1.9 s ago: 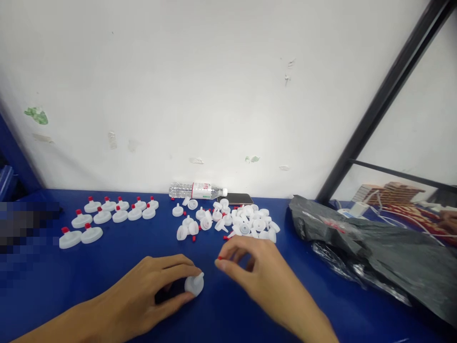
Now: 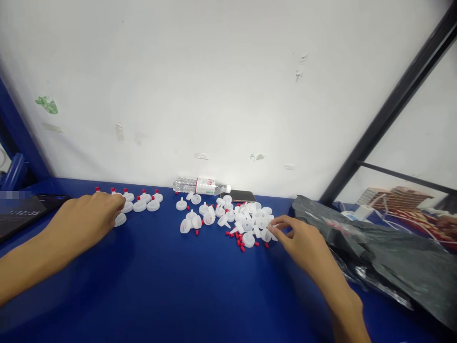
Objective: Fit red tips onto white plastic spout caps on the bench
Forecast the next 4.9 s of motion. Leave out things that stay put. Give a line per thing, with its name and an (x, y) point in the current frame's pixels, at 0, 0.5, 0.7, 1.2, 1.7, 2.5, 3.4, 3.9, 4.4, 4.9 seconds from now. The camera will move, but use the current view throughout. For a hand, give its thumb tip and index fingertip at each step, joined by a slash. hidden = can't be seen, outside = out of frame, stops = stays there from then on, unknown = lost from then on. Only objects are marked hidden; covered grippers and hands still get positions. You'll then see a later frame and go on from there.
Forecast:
white spout cap: (266, 234) (268, 235) (269, 234) (255, 237) (202, 276) (193, 259) (193, 283) (191, 290) (193, 282) (143, 220)
left hand: (120, 201)/(111, 215) (144, 205)/(143, 203) (156, 212)/(157, 206) (168, 219)/(175, 201) (188, 273)/(199, 274) (189, 252)/(197, 246) (195, 290)/(209, 245) (191, 290)/(207, 248) (190, 272)/(203, 272) (141, 207)/(144, 215)
right hand: (272, 228)/(270, 228) (270, 241)/(269, 233) (268, 238)/(269, 233) (255, 239)/(257, 240) (199, 281)/(197, 276) (271, 246)/(266, 251) (198, 272)/(190, 282) (191, 276)/(187, 282) (210, 286)/(216, 270) (249, 232)/(254, 234)

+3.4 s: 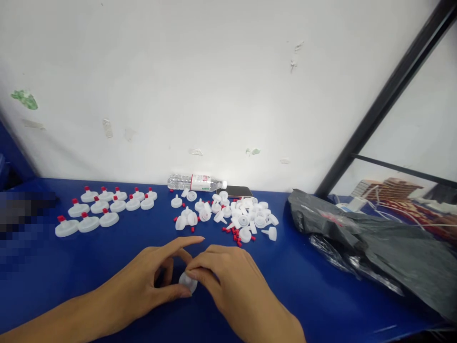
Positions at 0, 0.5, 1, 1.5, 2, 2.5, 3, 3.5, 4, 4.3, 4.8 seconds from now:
white spout cap: (188, 281) (185, 289) (187, 280) (135, 220) (127, 214) stops
white spout cap: (245, 234) (245, 234) (245, 234) (245, 234) (245, 240) (219, 267) (219, 267) (219, 267) (215, 269) (214, 271) (200, 286)
small red tip: hidden hidden hidden hidden hidden hidden (233, 247) hidden hidden hidden (201, 277)
left hand: (191, 287)/(205, 242) (186, 288)/(202, 245) (184, 270)/(198, 269) (133, 206)/(137, 214) (126, 200)/(128, 205) (147, 209)/(151, 204) (184, 311)/(221, 277) (183, 313)/(223, 287) (184, 309)/(223, 283) (185, 309)/(219, 290) (179, 279)/(202, 276)
right hand: (193, 270)/(185, 280) (185, 274)/(181, 280) (206, 283)/(212, 267) (245, 227)/(250, 229) (251, 233)/(247, 235) (225, 246)/(222, 248) (239, 246)/(234, 248) (227, 247)/(224, 254) (216, 254)/(207, 260) (211, 258)/(207, 266) (203, 302)/(187, 244)

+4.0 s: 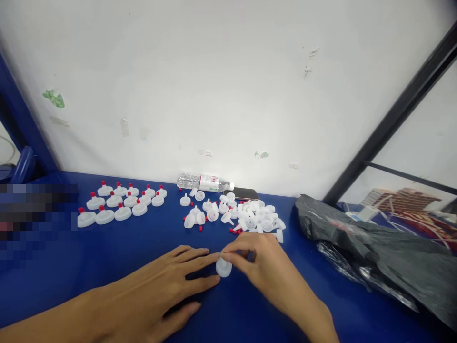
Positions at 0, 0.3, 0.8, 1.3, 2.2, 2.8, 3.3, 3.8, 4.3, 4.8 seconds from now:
white spout cap: (224, 267) (223, 269) (210, 282) (189, 250) (158, 206) stops
white spout cap: (278, 235) (278, 235) (278, 235) (279, 235) (280, 235) (229, 256) (193, 250) (193, 262) (192, 263) (190, 266)
small red tip: hidden hidden (212, 273) hidden hidden (158, 200) stops
small red tip: hidden hidden hidden (246, 253) (246, 253) (246, 253) (246, 253) (258, 295) (274, 313) hidden
left hand: (193, 303)/(231, 282) (195, 303)/(228, 288) (190, 273)/(213, 273) (188, 239)/(189, 244) (159, 198)/(162, 194) (190, 248)/(200, 233) (191, 248)/(194, 254) (200, 259)/(198, 256) (199, 263)/(198, 261) (196, 275)/(202, 261)
right hand: (225, 253)/(216, 258) (220, 256)/(216, 264) (212, 298)/(199, 241) (242, 237)/(236, 218) (281, 232)/(281, 225) (231, 257)/(230, 252) (245, 245)/(243, 246) (239, 248)/(237, 257) (288, 331)/(271, 311) (240, 262)/(235, 267)

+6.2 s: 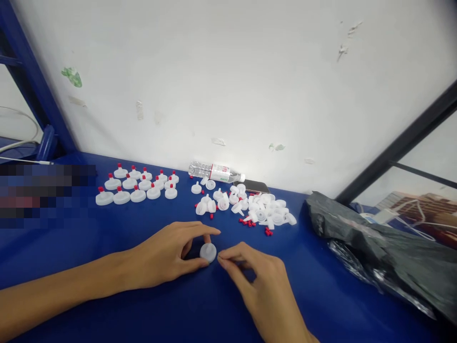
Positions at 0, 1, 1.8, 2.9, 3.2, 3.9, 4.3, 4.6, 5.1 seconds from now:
white spout cap: (208, 252) (209, 253) (102, 221) (101, 217) stops
white spout cap: hidden hidden hidden (276, 219) (274, 223) (216, 253) (208, 255) stops
small red tip: hidden (211, 246) hidden hidden (91, 209) stops
left hand: (209, 261)/(222, 238) (209, 253)/(221, 227) (92, 205)/(98, 211) unknown
right hand: (224, 261)/(216, 265) (228, 244)/(225, 227) (250, 224)/(244, 226) (274, 227)/(270, 214) (275, 228)/(271, 221) (218, 251)/(213, 250) (272, 228)/(274, 231) (271, 232)/(268, 234) (265, 235)/(262, 238)

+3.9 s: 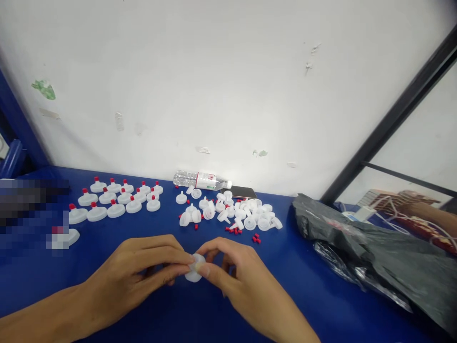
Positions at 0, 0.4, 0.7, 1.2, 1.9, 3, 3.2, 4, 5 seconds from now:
white spout cap: (195, 268) (187, 270) (188, 272) (188, 272) (188, 270) (187, 279) (188, 279) (190, 282) (103, 229)
small red tip: hidden (253, 239) (250, 241) (246, 243) (239, 248) (186, 266) (188, 266) (193, 266) hidden
left hand: (185, 268)/(198, 268) (180, 263)/(195, 269) (189, 268)/(201, 264) (188, 267)/(203, 263) (192, 266)/(195, 270) (197, 276)/(199, 273) (189, 270)/(202, 259) (194, 268)/(196, 271) (95, 209)/(99, 214)
right hand: (196, 265)/(193, 264) (258, 234)/(261, 237) (257, 239)/(256, 240) (251, 242)/(249, 245) (244, 244)/(244, 251) (194, 268)/(190, 270) (194, 268)/(192, 272) (194, 273)/(195, 274) (206, 262)/(205, 265)

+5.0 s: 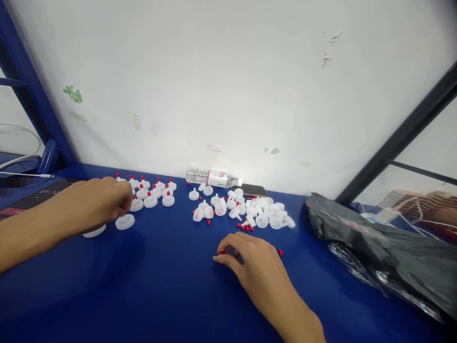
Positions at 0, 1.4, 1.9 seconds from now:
white spout cap: hidden (203, 228) (208, 254)
small red tip: (217, 254) (245, 226) (215, 254)
left hand: (118, 202)/(121, 208) (206, 232)/(213, 226) (214, 260)/(213, 251)
right hand: (219, 256)/(218, 258) (257, 226)/(250, 225) (220, 257)/(210, 254)

